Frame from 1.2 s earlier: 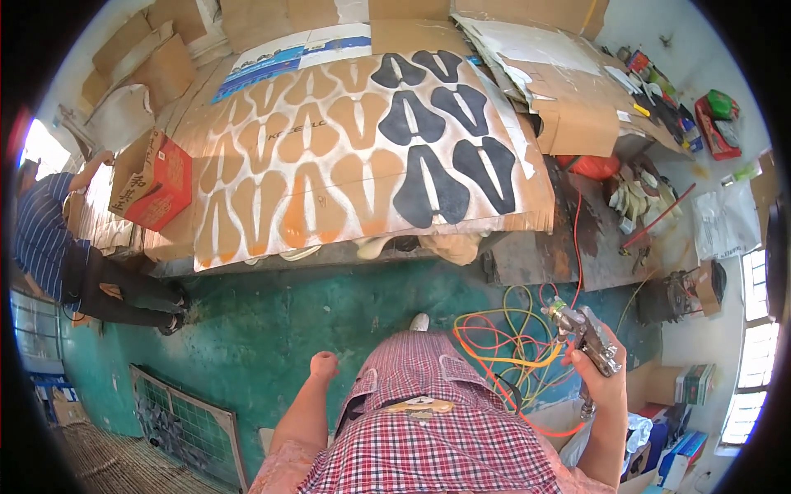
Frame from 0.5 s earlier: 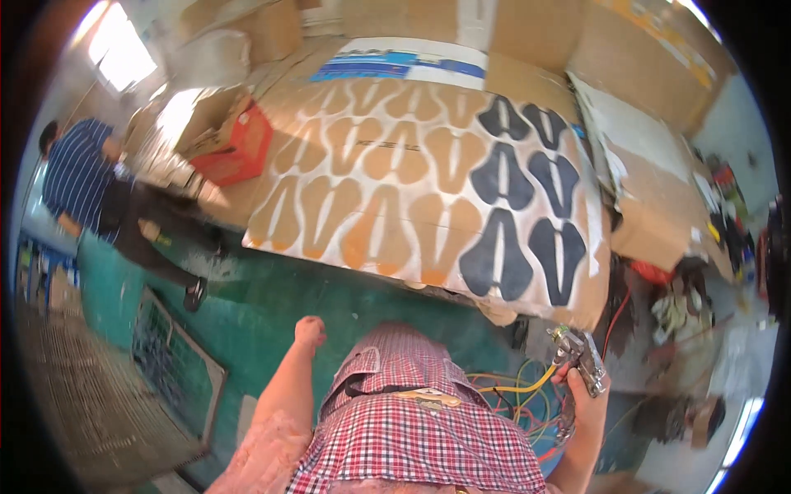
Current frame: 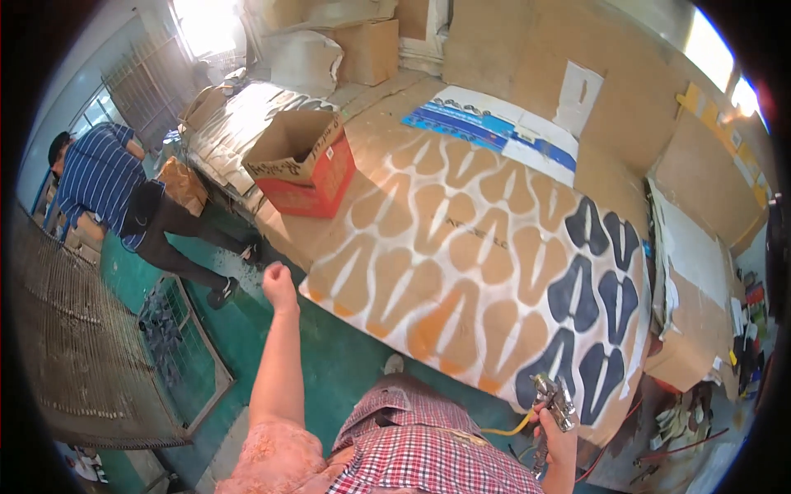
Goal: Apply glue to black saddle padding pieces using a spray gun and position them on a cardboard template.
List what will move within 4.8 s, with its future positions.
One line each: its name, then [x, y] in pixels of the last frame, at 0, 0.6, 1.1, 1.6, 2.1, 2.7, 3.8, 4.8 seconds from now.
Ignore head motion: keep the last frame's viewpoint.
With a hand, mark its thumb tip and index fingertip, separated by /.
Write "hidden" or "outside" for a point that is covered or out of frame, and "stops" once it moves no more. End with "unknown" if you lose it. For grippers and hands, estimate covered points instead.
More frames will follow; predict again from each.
metal spray gun: [555, 400] [505, 320] [491, 318] [498, 301] [494, 298] hidden hidden hidden
left hand: [285, 267]/[282, 264] [321, 182]/[316, 167] [320, 204]/[315, 199] [395, 179]/[391, 177] [524, 274]/[527, 270] outside unknown
right hand: [542, 412]/[549, 397] [488, 334]/[506, 315] [475, 330]/[493, 312] [483, 305]/[504, 292] [480, 349]/[492, 343] outside unknown

